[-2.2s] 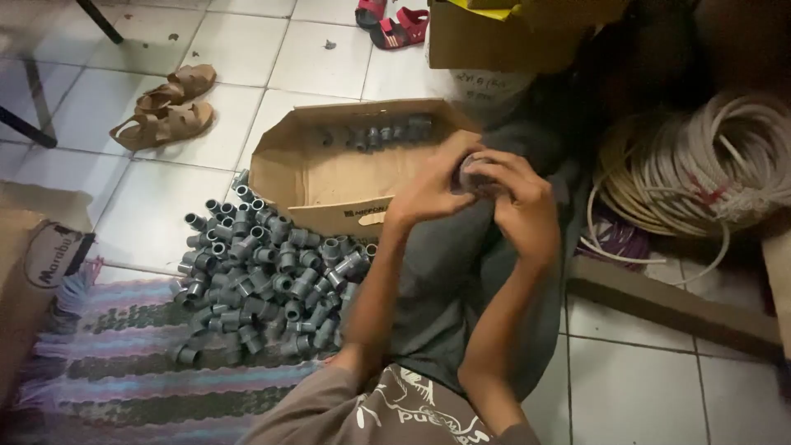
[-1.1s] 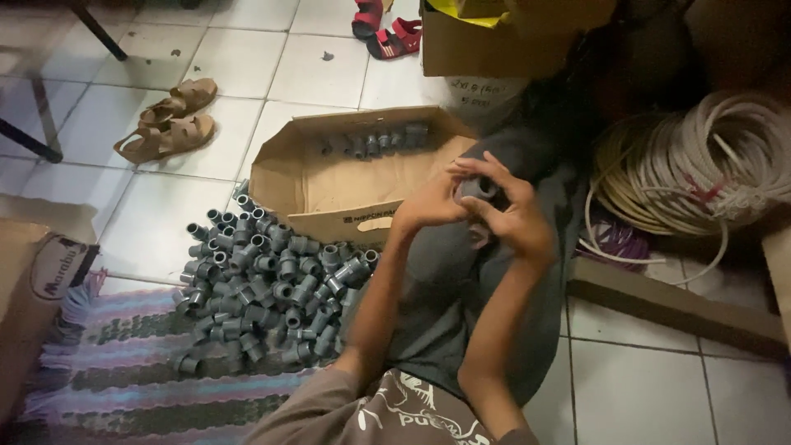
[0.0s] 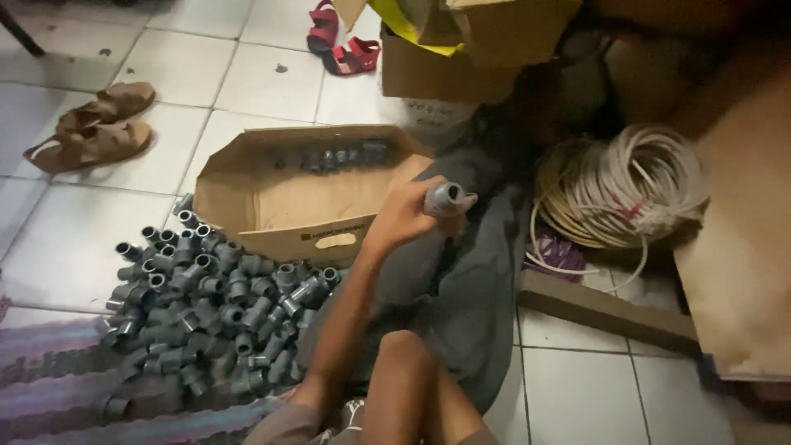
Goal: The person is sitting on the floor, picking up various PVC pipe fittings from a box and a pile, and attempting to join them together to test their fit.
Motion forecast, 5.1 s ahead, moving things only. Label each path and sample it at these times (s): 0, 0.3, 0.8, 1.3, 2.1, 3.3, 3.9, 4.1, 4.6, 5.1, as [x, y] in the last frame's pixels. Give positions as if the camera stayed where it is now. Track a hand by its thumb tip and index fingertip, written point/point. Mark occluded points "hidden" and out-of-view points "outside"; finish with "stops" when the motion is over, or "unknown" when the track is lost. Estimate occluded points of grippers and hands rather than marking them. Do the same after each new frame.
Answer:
mauve cleaning cloth: [456, 216] [446, 208] [451, 205] [450, 199] [416, 216] [429, 209] [435, 216] [428, 215] stops
gray PVC threaded fitting: [445, 198] [428, 192] [436, 193] [431, 185] [422, 194] [433, 190] [438, 195] stops
left hand: [458, 215]/[453, 203] [437, 209]/[439, 194] [448, 206]/[448, 191] [454, 197]/[447, 192] [444, 214]/[434, 185] [449, 202]/[441, 172] [457, 212]/[449, 185] [448, 214]/[440, 187] [448, 214]/[443, 184] [453, 215]/[445, 192]
right hand: [440, 241]/[455, 177] [432, 213]/[440, 182] [419, 220]/[425, 188] [430, 199]/[428, 170] [422, 197]/[427, 175] [434, 195]/[441, 170] [438, 202]/[448, 181] [433, 194]/[450, 186] [432, 203]/[442, 170] [437, 219]/[446, 185]

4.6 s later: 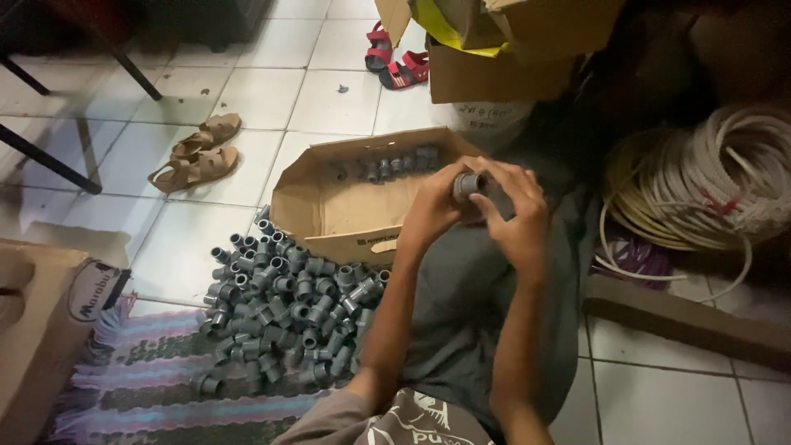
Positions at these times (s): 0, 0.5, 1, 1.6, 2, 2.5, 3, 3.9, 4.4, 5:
mauve cleaning cloth: [468, 210] [468, 211] [465, 211] [466, 210] [461, 204] [467, 209] [467, 203] [464, 192] [450, 190] [463, 209]
gray PVC threaded fitting: [468, 187] [471, 190] [469, 191] [471, 191] [470, 192] [475, 192] [478, 194] [519, 186] [478, 185] [472, 201]
left hand: [488, 206]/[481, 176] [492, 207]/[482, 184] [494, 213]/[485, 179] [478, 207]/[471, 182] [486, 214]/[473, 182] [480, 210]/[477, 183] [481, 214]/[481, 186] [479, 210]/[466, 184] [484, 211]/[468, 181] [486, 218]/[475, 191]
right hand: [470, 195]/[477, 162] [476, 210]/[482, 176] [461, 204]/[475, 165] [466, 198]/[471, 178] [472, 201]/[471, 178] [464, 197]/[478, 180] [471, 186]/[489, 184] [539, 189]/[519, 167] [465, 196]/[486, 170] [468, 205]/[461, 192]

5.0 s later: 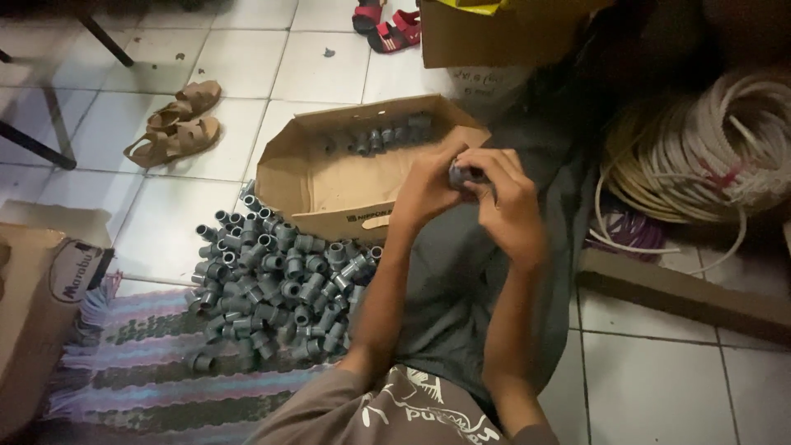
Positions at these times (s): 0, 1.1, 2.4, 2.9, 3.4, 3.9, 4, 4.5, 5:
mauve cleaning cloth: [457, 183] [466, 228] [461, 216] [455, 196] [456, 167] [464, 184] [464, 185] [455, 171] [463, 178]
gray PVC threaded fitting: [467, 174] hidden [472, 168] [465, 173] [520, 155] [497, 185] [490, 183] [488, 168] [486, 172]
left hand: [482, 192]/[470, 163] [471, 223]/[474, 209] [487, 190]/[484, 168] [483, 200]/[479, 179] [471, 169]/[464, 155] [484, 198]/[483, 178] [485, 197]/[484, 181] [485, 175]/[478, 151] [480, 167]/[478, 156]
right hand: [463, 179]/[456, 165] [462, 165]/[455, 188] [442, 175]/[452, 127] [456, 181]/[477, 125] [508, 157]/[523, 142] [494, 170]/[485, 171] [487, 172]/[475, 170] [487, 163]/[507, 153] [504, 163]/[499, 164]

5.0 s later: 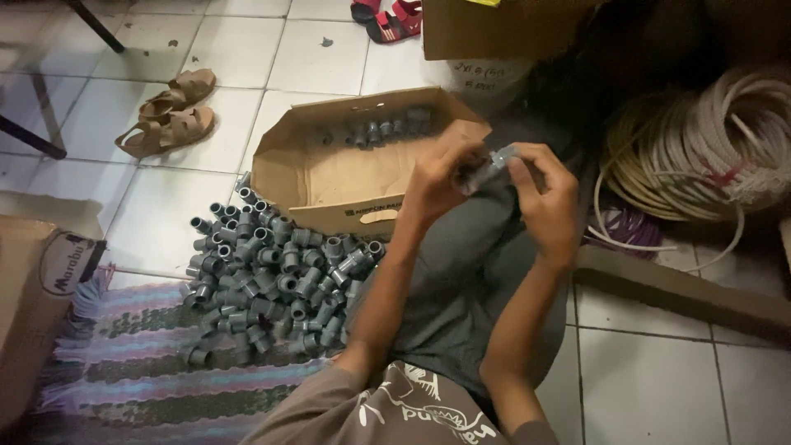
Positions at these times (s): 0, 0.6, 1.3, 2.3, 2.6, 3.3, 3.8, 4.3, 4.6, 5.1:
mauve cleaning cloth: [467, 173] [478, 179] [480, 182] [516, 154] [540, 164] [661, 276] [616, 261] [575, 247] [555, 212] [498, 185]
gray PVC threaded fitting: [492, 167] [505, 167] [516, 164] [477, 148] [470, 152] [292, 219] hidden hidden hidden hidden
gray PVC threaded fitting: [325, 137] [325, 137] [325, 137] [325, 137] [325, 137] [325, 137] [324, 135] [323, 133] [323, 133] [401, 73]
left hand: [484, 162]/[484, 151] [485, 148]/[490, 158] [497, 179]/[502, 146] [469, 156]/[473, 132] [459, 154]/[464, 138] [290, 225]/[290, 211] [256, 240]/[246, 227] [318, 143]/[321, 122] [320, 138]/[318, 129] [395, 92]/[392, 71]
right hand: [511, 158]/[505, 159] [513, 165]/[520, 179] [525, 167]/[528, 167] [541, 149]/[541, 165] [598, 165]/[599, 166] [736, 293]/[691, 247] unknown

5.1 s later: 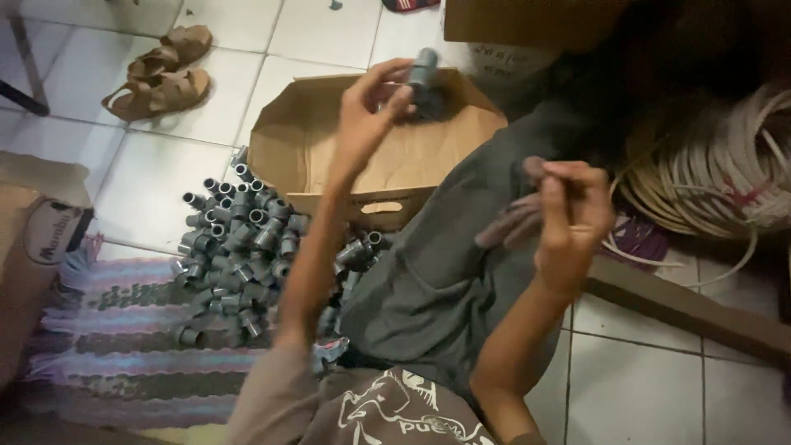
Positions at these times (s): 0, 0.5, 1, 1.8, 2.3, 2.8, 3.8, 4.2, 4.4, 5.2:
mauve cleaning cloth: [519, 213] [521, 201] [554, 194] [535, 236] [529, 237] [523, 231] [551, 240] [526, 184] [548, 187] [563, 173]
gray PVC threaded fitting: [421, 77] [488, 123] [532, 157] [569, 175] [553, 189] [538, 184] [551, 207] [561, 197] [559, 191] [547, 177]
left hand: [411, 92]/[409, 65] [472, 150]/[458, 111] [527, 180]/[507, 129] [516, 172]/[503, 129] [538, 191]/[520, 193] [516, 180]/[507, 170] [512, 201]/[512, 203] [454, 154]/[463, 160] [468, 161]/[473, 137] [518, 161]/[536, 153]
right hand: [552, 179]/[550, 174] [521, 192]/[530, 189] [549, 190]/[550, 185] [572, 192]/[554, 180] [566, 187]/[549, 186] [546, 186]/[564, 184] [571, 195]/[565, 188] [576, 189]/[575, 187] [566, 192]/[573, 182] [539, 200]/[537, 141]

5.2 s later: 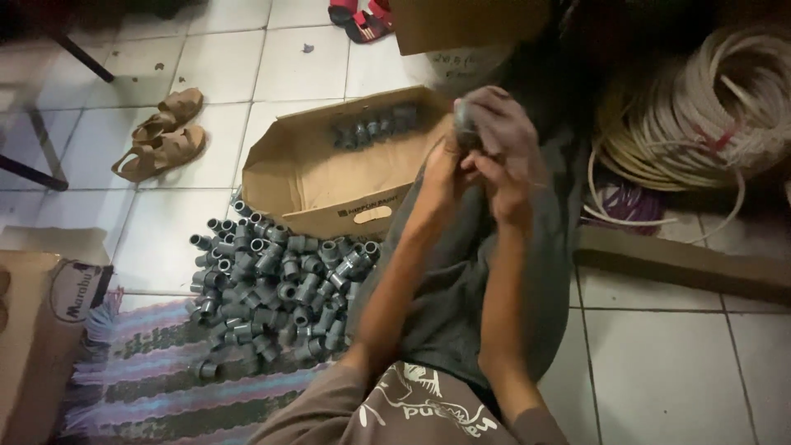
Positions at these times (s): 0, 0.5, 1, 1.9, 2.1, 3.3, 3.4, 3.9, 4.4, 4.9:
mauve cleaning cloth: [501, 127] [578, 117] [588, 125] [450, 217] [389, 227] [347, 181] [378, 168] [409, 159] [431, 142] [511, 132]
gray PVC threaded fitting: [467, 121] [533, 125] [553, 129] [488, 131] [427, 150] hidden hidden hidden hidden hidden
gray PVC threaded fitting: [345, 137] [345, 137] [345, 137] hidden hidden hidden hidden [330, 139] [333, 145] [457, 114]
left hand: [462, 126]/[482, 120] [510, 160]/[521, 169] [516, 175]/[508, 196] [421, 253]/[419, 253] [354, 258]/[351, 261] [321, 171]/[336, 180] [327, 145]/[336, 154] [332, 138]/[324, 141] [347, 146]/[322, 136] [454, 122]/[427, 85]
right hand: [473, 149]/[467, 101] [531, 136]/[545, 99] [563, 134]/[548, 105] [500, 138]/[485, 113] [442, 158]/[422, 130] [350, 187]/[341, 174] [373, 166]/[364, 156] [425, 142]/[418, 147] [438, 124]/[435, 110] [508, 141]/[542, 94]

